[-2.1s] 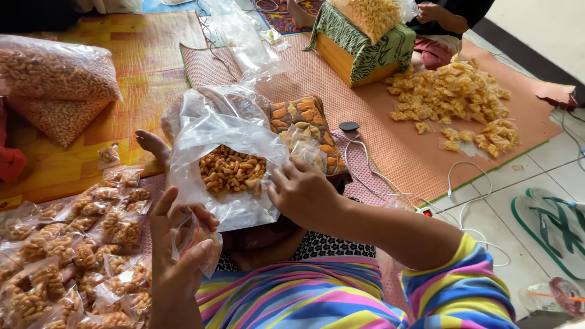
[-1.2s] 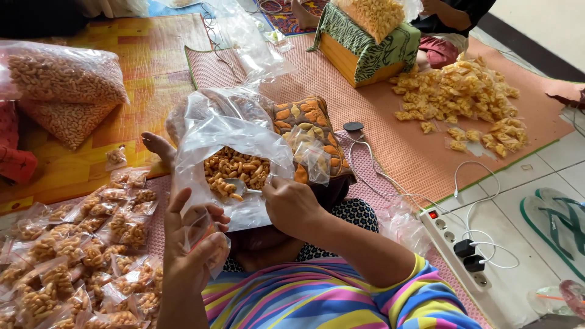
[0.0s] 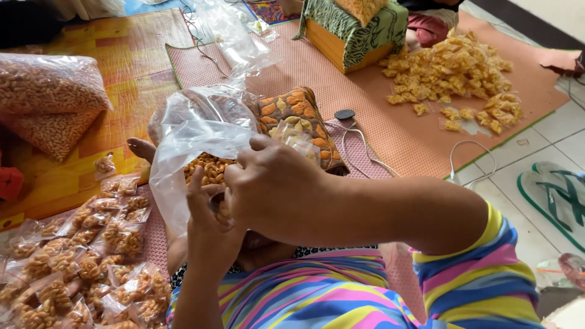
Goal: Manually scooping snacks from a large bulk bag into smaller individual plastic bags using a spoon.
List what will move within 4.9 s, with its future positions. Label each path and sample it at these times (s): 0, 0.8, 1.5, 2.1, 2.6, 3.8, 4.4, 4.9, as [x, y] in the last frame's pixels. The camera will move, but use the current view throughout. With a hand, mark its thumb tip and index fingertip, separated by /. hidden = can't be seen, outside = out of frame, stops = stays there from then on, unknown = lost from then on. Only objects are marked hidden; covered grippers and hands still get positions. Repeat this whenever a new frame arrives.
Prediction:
metal spoon: [236, 186] [224, 217] [232, 195] [232, 194] [240, 170] [273, 195] [258, 215] [260, 238]
small clear zip bag: [222, 208] [228, 242] [233, 219] [225, 221] [225, 218] [236, 239] [235, 243] [236, 247]
left hand: [248, 210]/[197, 171] [220, 252]/[216, 167] [230, 229]/[194, 183] [237, 234]/[225, 214] [239, 236]/[227, 212] [229, 241]/[233, 232] [229, 242]/[237, 234] [243, 245]/[243, 237]
right hand: [255, 213]/[251, 196] [253, 227]/[268, 195] [264, 184]/[271, 180] [266, 186]/[274, 184] [258, 208]/[252, 188] [260, 221]/[260, 214] [251, 235]/[248, 219] [249, 239]/[253, 233]

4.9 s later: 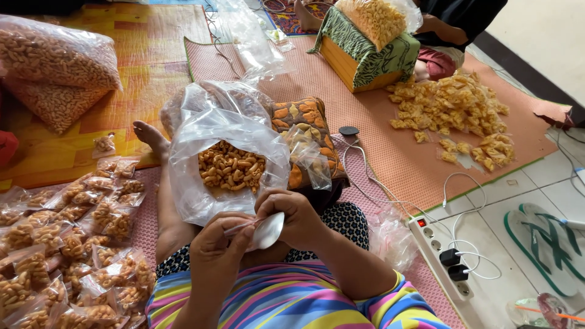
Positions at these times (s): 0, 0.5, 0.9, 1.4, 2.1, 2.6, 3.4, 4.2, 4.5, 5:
metal spoon: [269, 228] [304, 170] [307, 168] [319, 167] [264, 213] [262, 210] [267, 211] [240, 166] [239, 172] [238, 180]
small clear zip bag: [245, 234] [190, 249] [100, 279] hidden hidden hidden hidden hidden hidden hidden
small clear zip bag: hidden hidden [306, 153] [306, 161] [263, 234] [252, 225] [253, 223] [211, 233] [207, 243] [200, 246]
left hand: [253, 232]/[253, 225] [164, 244]/[169, 244] [85, 285]/[91, 281] [180, 249]/[176, 239] [255, 230]/[254, 207] [253, 229]/[238, 215] [249, 220]/[241, 219] [211, 247]/[203, 252] [205, 257]/[193, 266] [215, 254]/[177, 235]
right hand: [257, 229]/[263, 223] [297, 189]/[298, 181] [314, 179]/[318, 172] [309, 183]/[310, 184] [275, 218]/[270, 208] [266, 221]/[273, 218] [262, 223]/[261, 218] [275, 183]/[268, 171] [250, 187]/[252, 187] [256, 195]/[258, 195]

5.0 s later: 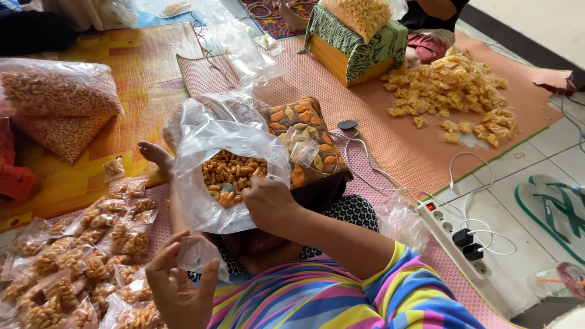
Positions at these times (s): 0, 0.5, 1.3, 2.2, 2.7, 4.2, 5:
metal spoon: [233, 189] [248, 191] [271, 165] [251, 184] [234, 192] [244, 168] [233, 189]
small clear zip bag: [201, 257] [214, 242] [250, 184] [170, 235] [180, 240] [225, 196] [228, 202]
left hand: [216, 263]/[177, 249] [236, 244]/[200, 216] [262, 196]/[238, 158] [192, 233]/[119, 226] [202, 237]/[136, 228] [244, 192]/[193, 169] [250, 194]/[194, 178]
right hand: [253, 202]/[255, 201] [270, 195]/[270, 193] [291, 153]/[285, 163] [269, 189]/[273, 186] [253, 204]/[255, 205] [275, 171]/[265, 170] [253, 192]/[261, 196]

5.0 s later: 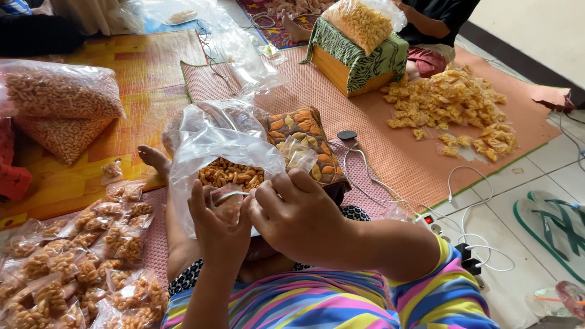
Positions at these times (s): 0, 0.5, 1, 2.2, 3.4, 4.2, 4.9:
metal spoon: [235, 194] [246, 191] [230, 195] [241, 207] [243, 181] [239, 201] [267, 184]
small clear zip bag: [229, 207] [170, 254] [171, 255] [238, 223] [198, 248] [188, 255] [225, 253]
left hand: [250, 200]/[196, 182] [190, 244]/[107, 244] [192, 246]/[114, 246] [260, 227]/[213, 192] [227, 257]/[214, 228] [161, 266]/[189, 228] [203, 242]/[229, 224]
right hand: [254, 197]/[262, 201] [267, 199]/[272, 197] [249, 206]/[252, 207] [269, 206]/[273, 202] [278, 189]/[273, 175] [260, 209]/[261, 209] [290, 179]/[284, 180]

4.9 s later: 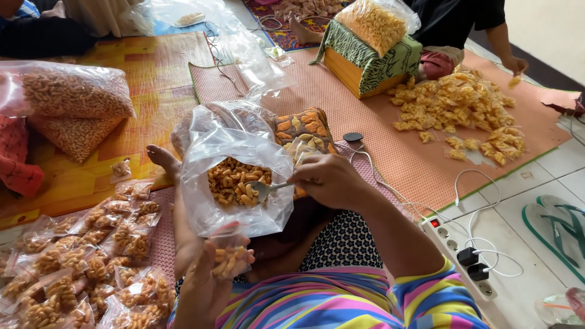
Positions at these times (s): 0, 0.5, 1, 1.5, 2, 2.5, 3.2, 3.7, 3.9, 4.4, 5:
metal spoon: [272, 187] [267, 182] [252, 175] [246, 175] [240, 211] [226, 223] [237, 213] [241, 209] [245, 207] [258, 216] [239, 248]
small clear zip bag: [229, 256] [238, 240] [247, 221] [238, 223] [230, 247] [220, 260] [172, 278] [195, 270] [203, 269] [219, 276] [230, 288]
left hand: [207, 245]/[233, 227] [219, 225]/[241, 213] [218, 207]/[252, 194] [209, 221]/[243, 197] [244, 263]/[237, 229] [238, 277]/[239, 242] [154, 298]/[154, 250] [194, 281]/[182, 239] [198, 276]/[193, 235] [204, 269]/[225, 235] [212, 286]/[242, 251]
right hand: [295, 183]/[289, 183] [298, 171]/[286, 170] [282, 158]/[273, 161] [276, 174]/[273, 159] [275, 205]/[265, 194] [265, 217]/[258, 203] [252, 212]/[254, 212] [267, 219]/[267, 217] [275, 213]/[269, 209] [294, 203]/[283, 204] [277, 245]/[268, 228]

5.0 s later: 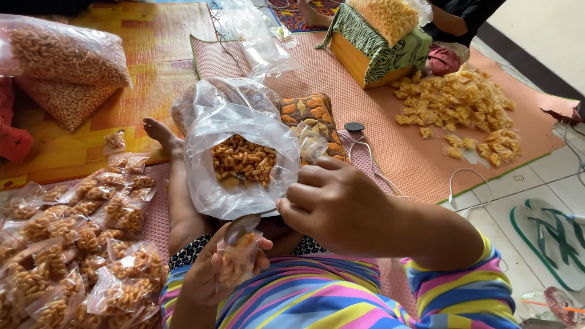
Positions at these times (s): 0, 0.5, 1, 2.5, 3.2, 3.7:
metal spoon: [254, 218] [252, 205] [256, 222] [256, 226] [256, 237] [254, 239]
small clear zip bag: [237, 260] [240, 259] [253, 249] [261, 248] [260, 251] [257, 252]
left hand: [220, 256]/[249, 226] [233, 273]/[252, 234] [252, 253]/[260, 233] [254, 243]/[261, 240] [252, 245]/[253, 242] [248, 246]/[252, 242]
right hand: [292, 218]/[284, 201] [290, 223]/[286, 201] [275, 232]/[279, 229] [271, 239]/[273, 235] [268, 244]/[275, 237] [266, 245]/[271, 240]

